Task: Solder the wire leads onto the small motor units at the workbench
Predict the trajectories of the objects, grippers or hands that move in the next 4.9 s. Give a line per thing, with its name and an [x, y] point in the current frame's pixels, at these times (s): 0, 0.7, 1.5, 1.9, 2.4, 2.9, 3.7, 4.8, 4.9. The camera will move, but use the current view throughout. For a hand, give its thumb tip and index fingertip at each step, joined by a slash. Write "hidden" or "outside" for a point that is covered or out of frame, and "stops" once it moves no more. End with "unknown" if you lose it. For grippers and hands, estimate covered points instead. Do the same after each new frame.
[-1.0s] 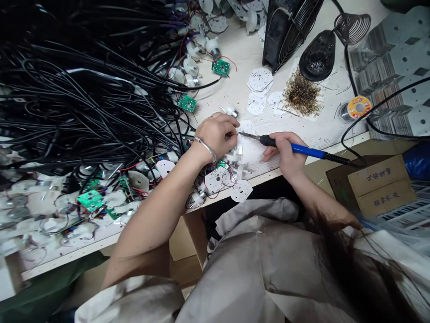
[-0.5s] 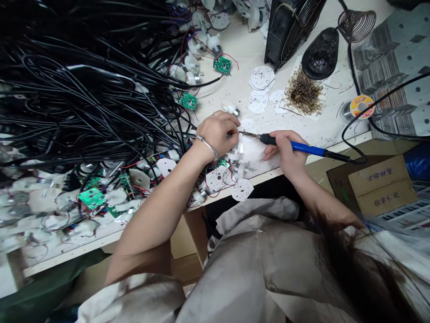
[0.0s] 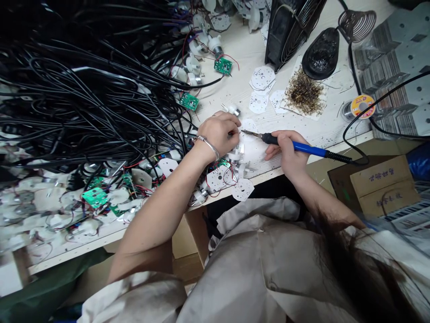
blue-handled soldering iron: [295, 145] [260, 151] [260, 150] [260, 149] [261, 149] [297, 146] [294, 144] [263, 145] [262, 146]
left hand: [236, 133]/[237, 138] [234, 134]/[236, 138] [225, 132]/[226, 137] [236, 133]/[235, 134] [236, 138]/[236, 140] stops
right hand: [281, 131]/[272, 136] [251, 147]/[243, 134] [250, 146]/[243, 135] [251, 146]/[243, 134] [250, 146]/[245, 132] [283, 129]/[271, 138] [277, 127]/[268, 136] [252, 145]/[248, 127] [252, 144]/[248, 127]

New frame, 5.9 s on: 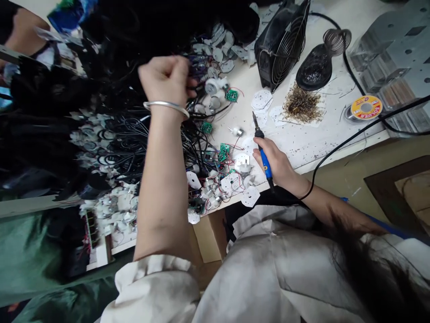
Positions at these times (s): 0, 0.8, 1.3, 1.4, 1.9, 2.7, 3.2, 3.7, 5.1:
blue-handled soldering iron: [262, 153] [278, 152] [341, 126] [338, 124] [339, 135] [290, 150] [291, 150] [289, 150] [304, 150]
right hand: [254, 155]/[249, 141] [269, 151]/[269, 137] [330, 106]/[324, 106] [326, 107]/[322, 106] [326, 116]/[314, 119] [273, 139]/[269, 144] [275, 138]/[270, 142] [272, 139]/[268, 143] [292, 136]/[282, 140]

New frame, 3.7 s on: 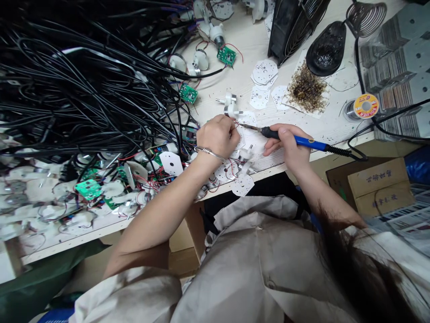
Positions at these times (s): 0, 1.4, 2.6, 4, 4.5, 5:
blue-handled soldering iron: [294, 139] [310, 142] [310, 141] [265, 130] [265, 134] [305, 140]
green circuit board with wire leads: hidden [214, 130] [211, 139] stops
left hand: [232, 129]/[233, 131] [211, 131]/[216, 129] [225, 128]/[221, 128] [243, 125]/[243, 128] [242, 124]/[241, 129] [236, 125]/[238, 131]
right hand: [280, 124]/[269, 129] [302, 124]/[286, 127] [306, 121]/[289, 125] [254, 132]/[249, 115] [256, 136]/[249, 118] [296, 121]/[277, 128]

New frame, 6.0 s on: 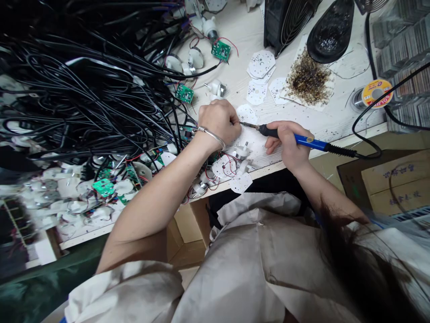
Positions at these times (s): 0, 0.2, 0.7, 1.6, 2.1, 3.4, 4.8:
blue-handled soldering iron: [294, 138] [304, 130] [314, 131] [262, 126] [262, 120] [253, 116] [287, 129]
white LED plate: [257, 92] [257, 92] [257, 92] hidden hidden [242, 120] [241, 121]
left hand: [234, 123]/[236, 127] [234, 123]/[236, 127] [235, 125]/[236, 128] [200, 159]/[209, 156] unknown
right hand: [279, 121]/[267, 128] [292, 107]/[275, 121] [306, 108]/[286, 113] [253, 126]/[244, 115] [256, 125]/[248, 106] [238, 132]/[235, 102] [272, 111]/[261, 123]

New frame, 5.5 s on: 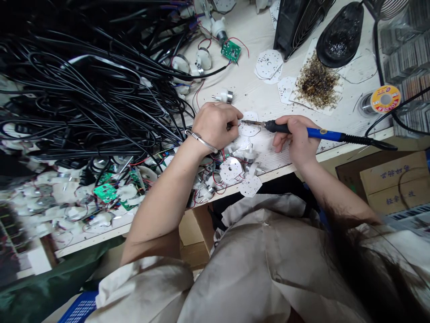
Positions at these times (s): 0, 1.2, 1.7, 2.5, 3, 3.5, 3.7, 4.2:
blue-handled soldering iron: [304, 131] [376, 124] [379, 121] [345, 135] [302, 138] [301, 139] [297, 138] [306, 137]
right hand: [291, 111]/[274, 124] [380, 97]/[357, 104] [392, 93]/[367, 99] [344, 108]/[320, 116] [291, 116]/[278, 129] [287, 117]/[274, 129] [284, 118]/[273, 128] [302, 117]/[287, 119]

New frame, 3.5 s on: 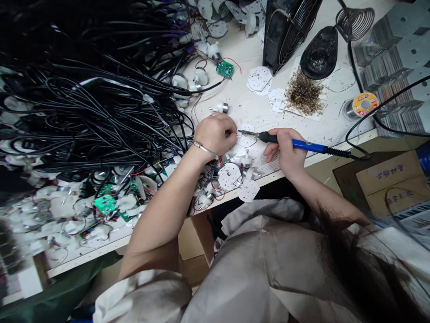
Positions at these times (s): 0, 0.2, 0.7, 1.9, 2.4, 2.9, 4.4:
blue-handled soldering iron: [292, 143] [288, 142] [296, 141] [302, 140] [303, 139] [300, 141] [291, 144]
small white and silver motor unit: [200, 78] [200, 78] [200, 78] hidden [225, 96] [225, 116] [225, 116]
left hand: [232, 133]/[235, 136] [233, 133]/[235, 136] [233, 134]/[235, 136] [218, 66]/[210, 67] [229, 96]/[221, 99] [231, 135]/[231, 138] [230, 137]/[232, 139]
right hand: [278, 124]/[268, 135] [275, 124]/[266, 135] [291, 123]/[278, 126] [297, 127]/[284, 125] [297, 127]/[287, 124] [292, 129]/[282, 127] [281, 129]/[270, 137]

